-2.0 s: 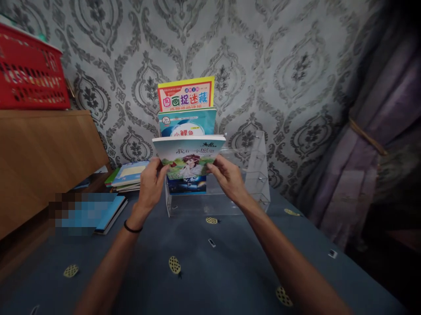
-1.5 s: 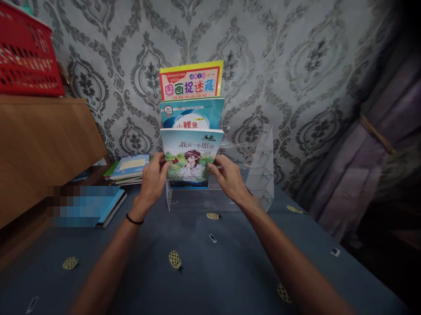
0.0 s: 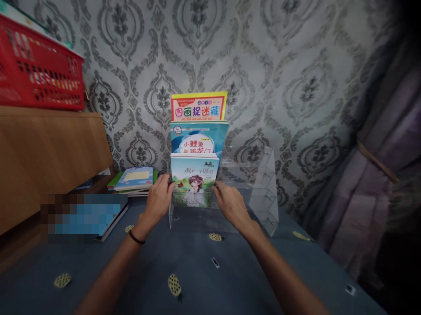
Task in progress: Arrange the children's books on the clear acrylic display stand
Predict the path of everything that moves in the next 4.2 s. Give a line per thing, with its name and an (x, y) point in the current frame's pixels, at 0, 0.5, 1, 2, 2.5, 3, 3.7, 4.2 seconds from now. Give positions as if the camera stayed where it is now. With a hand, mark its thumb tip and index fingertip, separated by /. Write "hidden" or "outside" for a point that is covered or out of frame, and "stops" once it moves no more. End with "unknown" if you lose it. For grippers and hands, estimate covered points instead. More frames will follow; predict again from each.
left hand: (172, 182)/(173, 183) (172, 183)/(173, 185) (171, 183)/(174, 183) (171, 182)/(175, 183) (171, 183)/(175, 183) (171, 183)/(175, 182) (167, 182)/(172, 179) (161, 180)/(168, 175)

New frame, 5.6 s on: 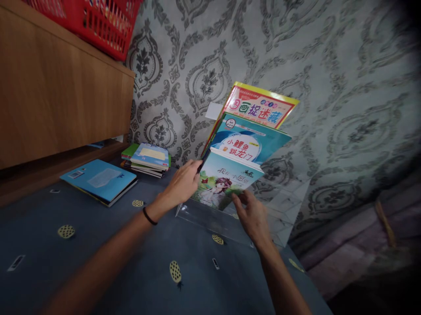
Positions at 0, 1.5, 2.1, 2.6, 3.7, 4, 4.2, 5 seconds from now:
light teal book with girl and butterfly cover: (224, 182) (217, 176) (222, 179) stops
left hand: (195, 175)/(204, 164) (185, 172)/(199, 162) (189, 181)/(201, 167) (192, 181)/(203, 165) stops
right hand: (232, 195)/(233, 197) (209, 232)/(207, 225) (219, 231)/(218, 225) (235, 195)/(244, 184) (231, 191)/(233, 185) (233, 192)/(234, 187) (232, 192)/(235, 187) (235, 190)/(245, 179)

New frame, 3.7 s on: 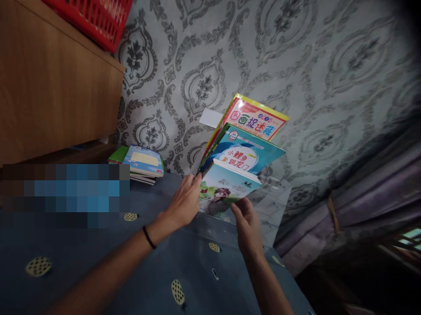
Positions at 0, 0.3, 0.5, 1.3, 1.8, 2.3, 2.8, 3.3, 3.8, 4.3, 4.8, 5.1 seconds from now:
blue book with girl in overalls cover: (78, 190) (78, 190) (78, 190) (78, 190) (78, 190) (78, 190) (78, 190) (85, 192) (85, 207) (128, 295) (163, 313) (160, 308)
left hand: (194, 193)/(205, 176) (194, 193)/(204, 176) (194, 193)/(204, 175) (193, 193)/(205, 171) (195, 193)/(205, 171) (187, 181)/(198, 170) (180, 182)/(187, 177) (112, 185)/(106, 180) (108, 209)/(98, 193) (153, 306)/(147, 275) (131, 303)/(122, 281) (148, 292)/(152, 268)
right hand: (231, 202)/(231, 194) (233, 202)/(233, 196) (233, 202)/(233, 196) (236, 201)/(243, 188) (234, 201)/(239, 188) (236, 203)/(243, 192) (192, 253)/(189, 262) (185, 266)/(179, 278) (182, 276)/(174, 290) (183, 275)/(172, 277) (180, 284)/(169, 282) (161, 304)/(148, 282)

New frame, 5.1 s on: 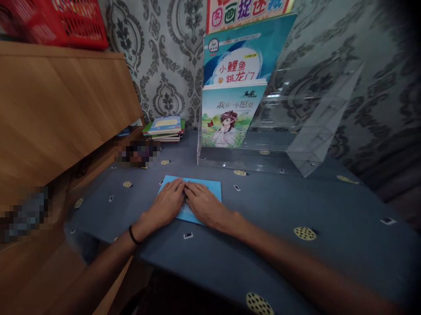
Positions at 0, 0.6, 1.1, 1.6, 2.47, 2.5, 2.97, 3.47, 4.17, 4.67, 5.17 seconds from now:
blue book with girl in overalls cover: (190, 200) (193, 199) (193, 198) (187, 200) (181, 199) (181, 198) (180, 189) (186, 199) (190, 203) stops
left hand: (180, 193)/(183, 184) (177, 190)/(176, 179) (184, 188)/(184, 178) (203, 204)/(202, 186) (186, 215)/(190, 209) (185, 213)/(189, 210) (182, 179)/(177, 191) unknown
right hand: (188, 197)/(180, 189) (207, 199)/(206, 180) (208, 198)/(206, 181) (210, 203)/(204, 187) (210, 202)/(205, 190) (210, 201)/(204, 191) (219, 185)/(214, 189) (201, 179)/(201, 176) (174, 195)/(172, 191) (173, 194)/(173, 181) (210, 189)/(201, 181)

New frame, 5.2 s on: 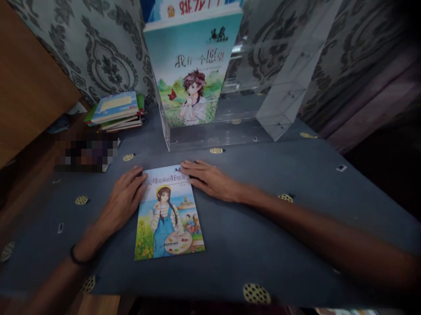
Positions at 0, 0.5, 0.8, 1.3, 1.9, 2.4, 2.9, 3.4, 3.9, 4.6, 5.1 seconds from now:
blue book with girl in overalls cover: (168, 210) (169, 207) (170, 205) (166, 204) (163, 195) (165, 194) (168, 193) (164, 194) (162, 197) (167, 194) (165, 193)
left hand: (145, 186)/(150, 177) (184, 196)/(189, 181) (195, 244)/(207, 223) (194, 245)/(210, 234) (197, 230)/(202, 209) (165, 197)/(170, 182) (147, 170)/(152, 162) (147, 169)/(152, 163) (147, 169)/(152, 162) (136, 166)/(138, 158) (137, 170)/(141, 164)
right hand: (188, 181)/(176, 173) (191, 177)/(179, 167) (191, 179)/(178, 168) (184, 180)/(173, 170) (172, 172)/(164, 165) (173, 173)/(164, 167) (170, 178)/(164, 172) (135, 240)/(129, 222) (157, 209)/(150, 188) (169, 174)/(165, 162) (171, 174)/(166, 163)

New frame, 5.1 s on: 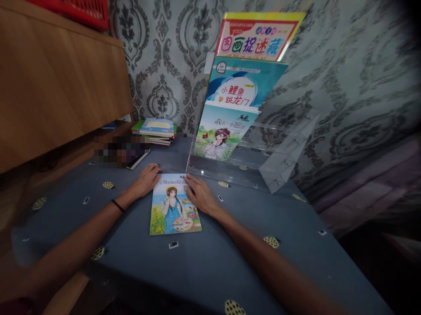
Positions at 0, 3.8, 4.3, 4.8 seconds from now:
right hand: (185, 188)/(182, 178) (184, 203)/(179, 186) (185, 201)/(182, 188) (176, 210)/(177, 192)

